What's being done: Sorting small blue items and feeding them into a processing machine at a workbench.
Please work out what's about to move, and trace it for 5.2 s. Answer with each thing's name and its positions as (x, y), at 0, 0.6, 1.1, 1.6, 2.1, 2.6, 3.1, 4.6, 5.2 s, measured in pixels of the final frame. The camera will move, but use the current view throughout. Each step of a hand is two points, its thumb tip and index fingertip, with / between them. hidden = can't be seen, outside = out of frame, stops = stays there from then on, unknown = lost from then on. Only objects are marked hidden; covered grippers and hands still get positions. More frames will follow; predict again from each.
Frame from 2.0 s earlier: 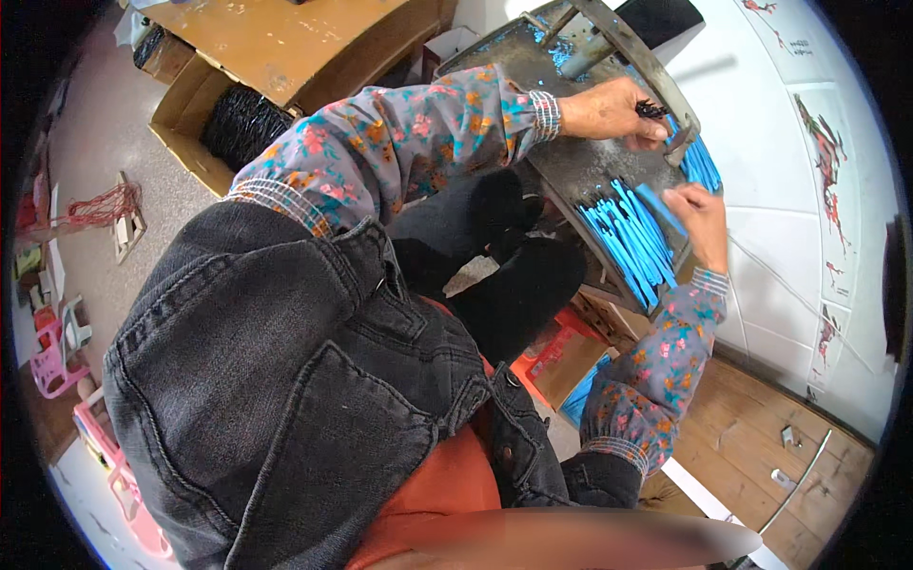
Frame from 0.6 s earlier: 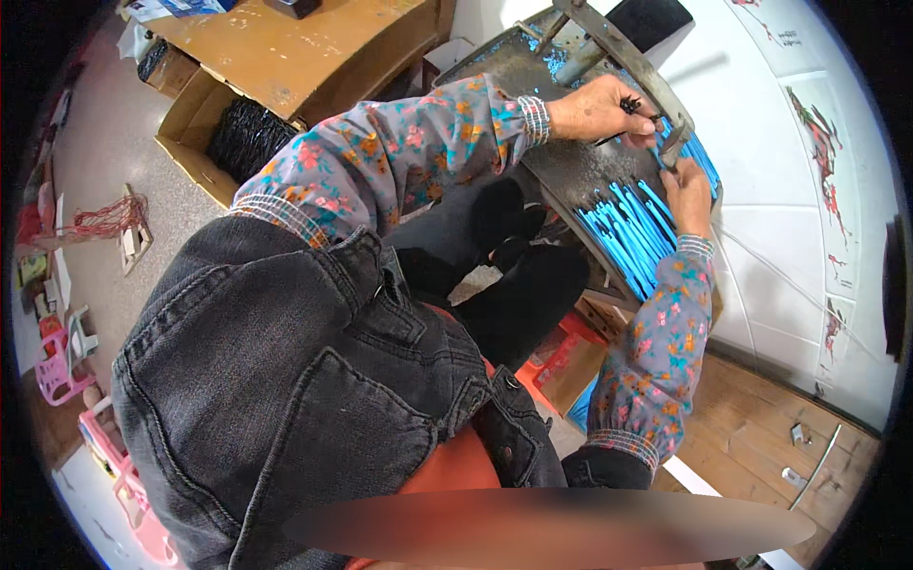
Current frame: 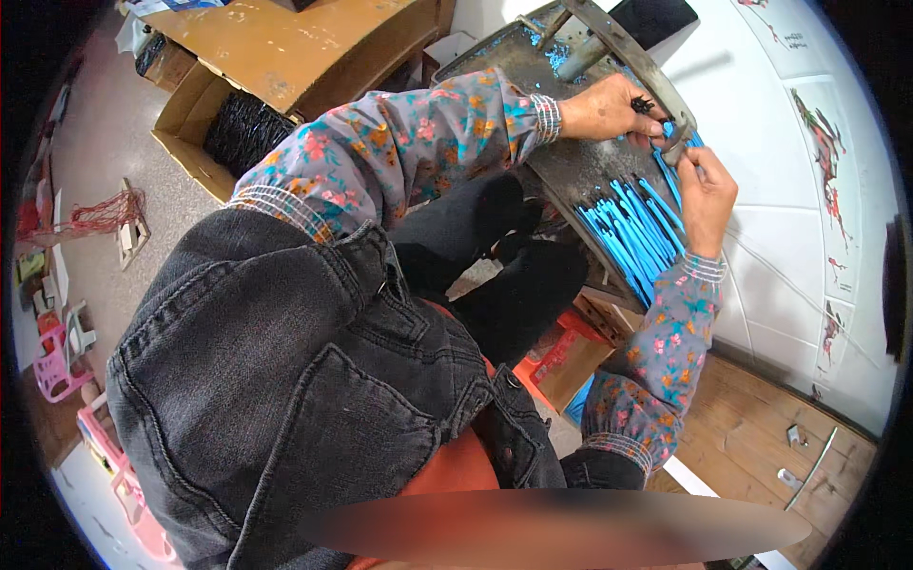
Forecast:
right hand: (678, 155)/(674, 158) (673, 182)/(676, 173) (672, 154)/(662, 156) (667, 170)/(672, 164) (655, 174)/(656, 166) (673, 155)/(668, 152) (677, 161)/(674, 164) (682, 171)/(682, 159) (681, 161)/(677, 160)

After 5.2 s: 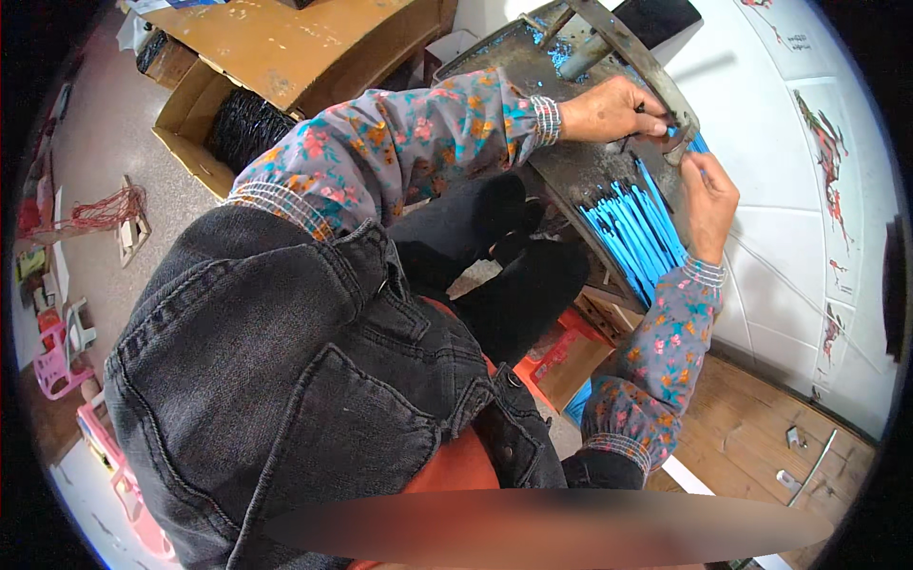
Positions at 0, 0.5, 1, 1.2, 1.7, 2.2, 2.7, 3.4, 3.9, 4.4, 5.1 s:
bundle of blue tubes with black tips: (635, 239) (635, 239) (635, 239) (635, 239) (635, 239) (635, 239) (635, 239) (643, 244) (641, 244) (654, 202) (696, 207)
left hand: (665, 129)/(667, 129) (653, 125)/(659, 129) (663, 133)/(668, 143) (659, 119)/(662, 131) (664, 124)/(659, 128) (655, 136)/(660, 142) (668, 139)/(669, 147) (613, 240)/(650, 185) (614, 158)/(619, 126) (669, 152)/(661, 161) (687, 215)/(703, 158)
right hand: (686, 164)/(682, 163) (674, 192)/(676, 183) (677, 182)/(680, 170) (684, 173)/(686, 167) (693, 175)/(690, 173) (683, 177)/(687, 172) (685, 158)/(678, 159) (626, 235)/(653, 202) (626, 249)/(656, 188) (627, 170)/(635, 157) (614, 186)/(690, 172)

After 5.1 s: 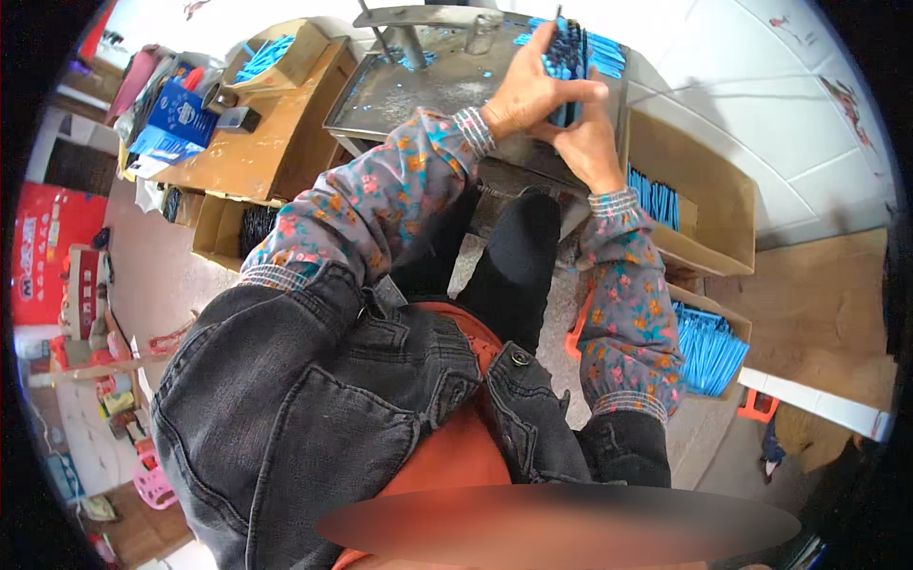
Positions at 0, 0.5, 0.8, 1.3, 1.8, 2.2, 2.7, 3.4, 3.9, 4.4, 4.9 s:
bundle of blue tubes with black tips: (568, 68) (704, 116) (676, 187) (659, 209) (666, 205) (666, 205) (666, 205) (666, 205) hidden hidden hidden
bunch of blue tubes: hidden hidden hidden hidden (685, 340) (685, 340) (681, 338) (772, 317) (550, 68) (537, 86) (561, 82)
left hand: (602, 92)/(579, 36) (593, 148)/(602, 76) (525, 210)/(571, 156) (530, 211)/(562, 162) (533, 187)/(560, 151) (528, 179)/(551, 149) (537, 180)/(550, 153) (551, 149)/(558, 128) (520, 36)/(531, 38) (556, 58)/(555, 40) (565, 76)/(568, 50)
right hand: (534, 122)/(587, 60) (675, 140)/(688, 123) (681, 203)/(691, 195) (655, 195)/(671, 189) (669, 369)/(708, 358) (647, 345)/(699, 341) (655, 341)/(694, 336) (776, 313)/(791, 299) (566, 81)/(566, 43) (553, 120)/(566, 59) (565, 107)/(590, 52)

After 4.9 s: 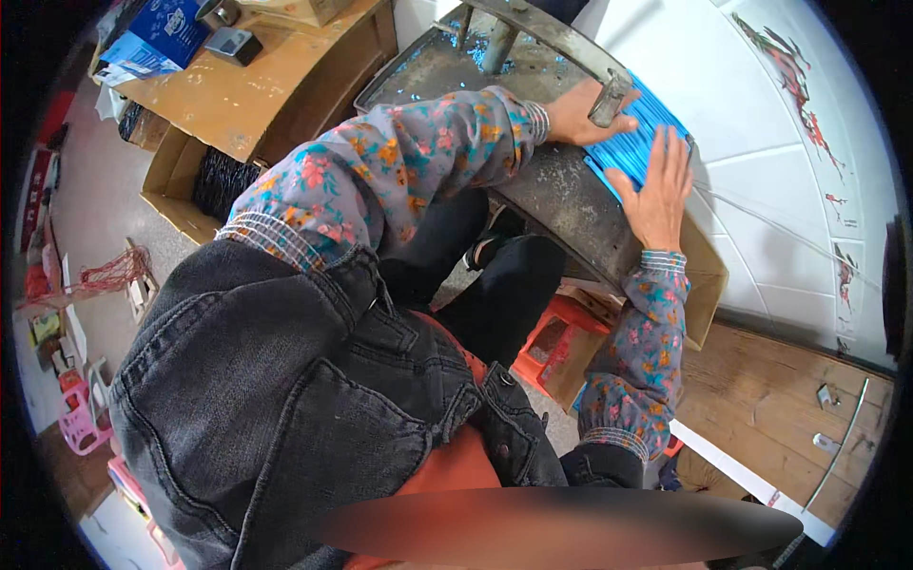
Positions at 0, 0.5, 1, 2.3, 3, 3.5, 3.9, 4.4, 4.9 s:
bunch of blue tubes: (628, 154) (586, 126) stops
large bunch of thin black sticks: hidden hidden (243, 160) (203, 171) (213, 95) (526, 103) (521, 111) (516, 96) (511, 100)
left hand: (623, 137)/(635, 108) (357, 134)/(345, 94) (236, 162)/(234, 162) (207, 179)/(200, 185) (212, 46)/(214, 42) (498, 109)/(509, 96) (495, 127)/(529, 81) (502, 111)/(521, 59) (482, 85)/(477, 60)
right hand: (611, 169)/(661, 129) (661, 169)/(695, 144) (682, 157)/(711, 150) (662, 155)/(688, 143) (648, 141)/(665, 134) (620, 143)/(629, 134) (620, 165)/(621, 159) (582, 134)/(588, 132) (573, 109)/(564, 82)

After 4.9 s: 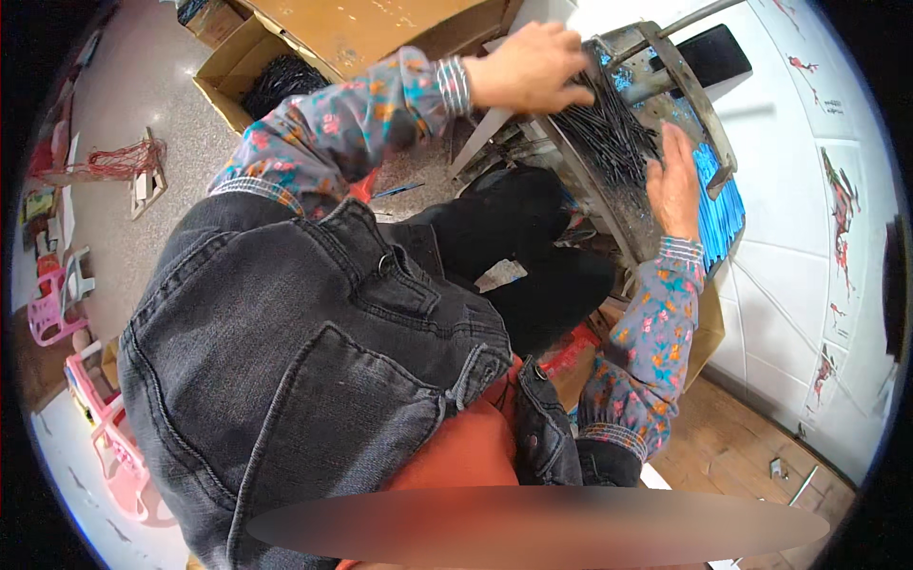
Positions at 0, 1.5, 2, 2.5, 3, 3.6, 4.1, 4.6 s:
left hand: (580, 93)/(584, 65) (582, 146)/(604, 91) (576, 146)/(619, 101) (584, 154)/(615, 108) (570, 141)/(608, 97) (567, 135)/(605, 98) (579, 132)/(601, 99) (591, 121)/(608, 102)
right hand: (660, 159)/(663, 129) (620, 177)/(646, 151) (634, 186)/(646, 172) (613, 198)/(613, 206) (618, 186)/(634, 176) (610, 154)/(619, 128) (616, 157)/(620, 139) (634, 159)/(638, 148)

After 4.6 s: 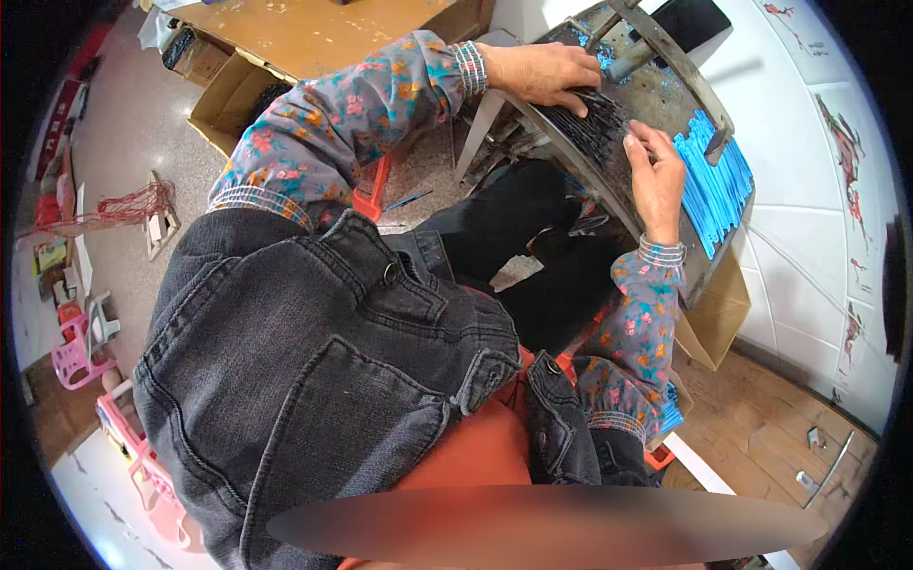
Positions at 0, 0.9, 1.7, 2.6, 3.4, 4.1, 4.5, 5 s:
large bunch of thin black sticks: (588, 117) (532, 67) stops
small bunch of thin black sticks: hidden hidden (665, 96) (661, 93) (665, 127) (665, 96) (667, 98) (672, 101)
single blue tube: hidden hidden hidden (649, 159) (703, 202) (692, 163) (705, 157) (661, 234)
left hand: (582, 106)/(596, 85) outside/(599, 9) (678, 121)/(685, 124) (677, 116)/(683, 120) (667, 150)/(681, 136) (686, 123)/(685, 119) (684, 128)/(685, 124) (686, 128)/(679, 135)
right hand: (631, 140)/(634, 128) (623, 136)/(633, 116) (676, 208)/(680, 206) (632, 167)/(646, 176) (712, 188)/(694, 192) (696, 158)/(696, 149) (711, 159)/(710, 158) (669, 158)/(700, 142)

